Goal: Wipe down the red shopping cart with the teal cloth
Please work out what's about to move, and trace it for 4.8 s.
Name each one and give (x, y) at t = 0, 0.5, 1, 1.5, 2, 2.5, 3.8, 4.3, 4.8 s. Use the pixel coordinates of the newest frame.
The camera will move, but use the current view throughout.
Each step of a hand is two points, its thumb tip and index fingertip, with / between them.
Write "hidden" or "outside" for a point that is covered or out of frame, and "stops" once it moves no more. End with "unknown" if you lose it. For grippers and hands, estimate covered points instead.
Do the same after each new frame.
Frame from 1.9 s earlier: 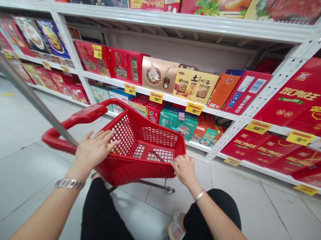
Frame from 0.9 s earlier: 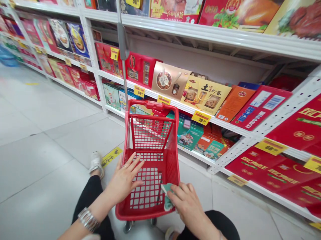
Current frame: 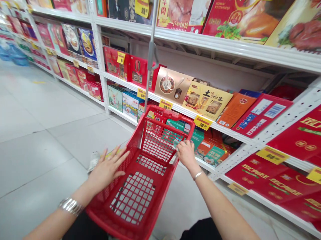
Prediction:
red shopping cart: (145, 170) (150, 158) (161, 163) (167, 152) (164, 146) (163, 148) (142, 154) (141, 158) (147, 155)
teal cloth: (177, 143) (156, 166) (224, 185) (202, 186) (178, 159) (202, 144) (144, 165) (184, 166) (163, 176)
left hand: (125, 169)/(129, 154) (133, 175)/(132, 164) (133, 156)/(136, 157) (176, 177)/(179, 156) (165, 174)/(163, 149) (157, 170)/(162, 149) (136, 191)/(127, 158) (104, 173)/(98, 148) (107, 154)/(104, 139)
right hand: (178, 150)/(176, 151) (161, 180)/(155, 175) (233, 196)/(221, 187) (206, 192)/(199, 185) (193, 165)/(183, 157) (208, 145)/(204, 144) (134, 185)/(131, 174) (184, 162)/(184, 166) (151, 168)/(152, 170)

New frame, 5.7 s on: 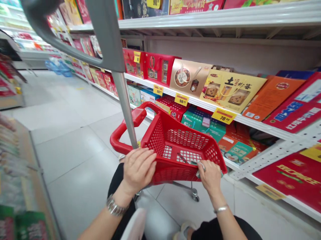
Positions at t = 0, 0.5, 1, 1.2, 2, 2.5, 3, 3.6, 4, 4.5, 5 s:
red shopping cart: (171, 148) (172, 144) (166, 144) (166, 144) (156, 143) (156, 143) (160, 141) (161, 140) (158, 141) (166, 145) (168, 150)
teal cloth: (197, 168) (199, 167) (175, 162) (199, 166) (158, 162) (203, 167) (170, 160) (170, 159) (197, 169) (187, 185) (160, 210)
left hand: (152, 159)/(155, 152) (174, 151)/(166, 140) (171, 156)/(165, 144) (171, 160)/(165, 146) (162, 159)/(159, 136) (154, 145)/(150, 132) (156, 139)/(151, 130) (158, 141)/(154, 130) (154, 140)/(151, 131) (152, 134)/(151, 128) (169, 162)/(167, 153)
right hand: (199, 163)/(199, 166) (200, 174)/(194, 161) (181, 166)/(175, 158) (204, 169)/(197, 160) (157, 164)/(158, 159) (203, 167)/(201, 163) (172, 162)/(169, 155) (170, 158)/(171, 157) (195, 166)/(196, 166) (187, 185)/(189, 178) (155, 210)/(159, 190)

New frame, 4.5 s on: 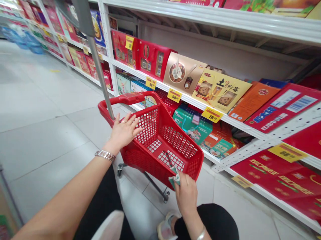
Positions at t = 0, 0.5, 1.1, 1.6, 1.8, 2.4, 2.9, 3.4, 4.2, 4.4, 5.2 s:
red shopping cart: (156, 140) (158, 146) (158, 144) (154, 142) (149, 138) (149, 141) (150, 143) (151, 140) (160, 148) (164, 150) (168, 153)
teal cloth: (175, 179) (147, 204) (182, 180) (153, 186) (143, 189) (163, 181) (175, 130) (175, 132) (176, 161) (203, 167) (203, 169)
left hand: (143, 129)/(141, 123) (159, 157)/(157, 149) (157, 152)/(157, 145) (147, 155)/(146, 146) (145, 165)/(144, 154) (153, 171)/(151, 163) (158, 176)/(155, 167) (147, 165)/(144, 156) (140, 158)/(139, 148) (140, 157)/(139, 148) (145, 161)/(144, 153)
right hand: (175, 179)/(177, 173) (142, 204)/(147, 184) (187, 188)/(180, 180) (156, 191)/(152, 180) (149, 192)/(140, 184) (162, 181)/(158, 180) (175, 131)/(173, 131) (173, 134)/(173, 135) (183, 164)/(175, 158) (209, 172)/(202, 163) (198, 173)/(197, 168)

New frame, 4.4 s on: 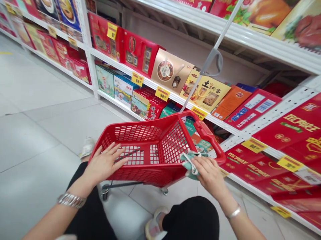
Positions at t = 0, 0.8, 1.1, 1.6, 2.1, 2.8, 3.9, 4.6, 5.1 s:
red shopping cart: (153, 150) (157, 153) (159, 154) (151, 155) (153, 153) (153, 157) (152, 150) (152, 139) (155, 138)
teal cloth: (191, 164) (190, 166) (138, 176) (161, 173) (191, 158) (158, 177) (174, 183) (175, 174) (146, 152)
left hand: (126, 159)/(125, 150) (132, 164)/(130, 155) (131, 165)/(133, 157) (120, 166)/(121, 156) (134, 173)/(133, 161) (134, 135)/(132, 125) (152, 172)/(156, 159) (143, 129)/(139, 127) (145, 129)/(138, 129)
right hand: (196, 169)/(190, 161) (187, 170)/(185, 166) (136, 177)/(137, 173) (162, 175)/(162, 169) (191, 160)/(189, 157) (154, 187)/(152, 180) (176, 185)/(173, 184) (176, 174)/(173, 173) (140, 149)/(138, 147)

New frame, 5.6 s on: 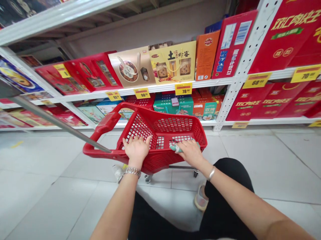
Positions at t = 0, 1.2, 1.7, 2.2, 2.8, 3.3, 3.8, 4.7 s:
red shopping cart: (153, 139) (148, 143) (162, 168) (166, 178) (167, 179) (166, 158) (167, 147) (164, 151)
teal cloth: (176, 149) (152, 150) (172, 149) (176, 152) (131, 173) (157, 155) (160, 149) hidden
left hand: (149, 136)/(143, 140) (130, 148)/(123, 153) (94, 146)/outside unknown
right hand: (176, 151)/(178, 148) (153, 152)/(156, 150) (170, 152)/(171, 151) (172, 152)/(171, 152) (134, 174)/(126, 167) (158, 156)/(153, 149) (159, 148)/(157, 146) unknown

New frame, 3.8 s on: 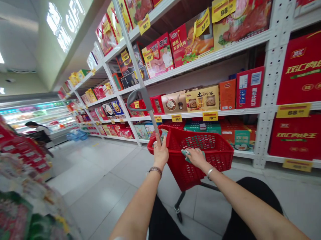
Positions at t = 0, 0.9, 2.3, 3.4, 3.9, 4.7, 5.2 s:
red shopping cart: (192, 153) (189, 152) (181, 161) (178, 163) (178, 167) (176, 154) (175, 151)
teal cloth: (186, 155) hidden (197, 168) (186, 170) (217, 164) (189, 153) (190, 154)
left hand: (164, 147)/(164, 137) (181, 160)/(180, 152) (172, 171)/(176, 162) (175, 173)/(177, 163) (173, 177)/(177, 166) (175, 163)/(177, 153) (176, 158)/(177, 148)

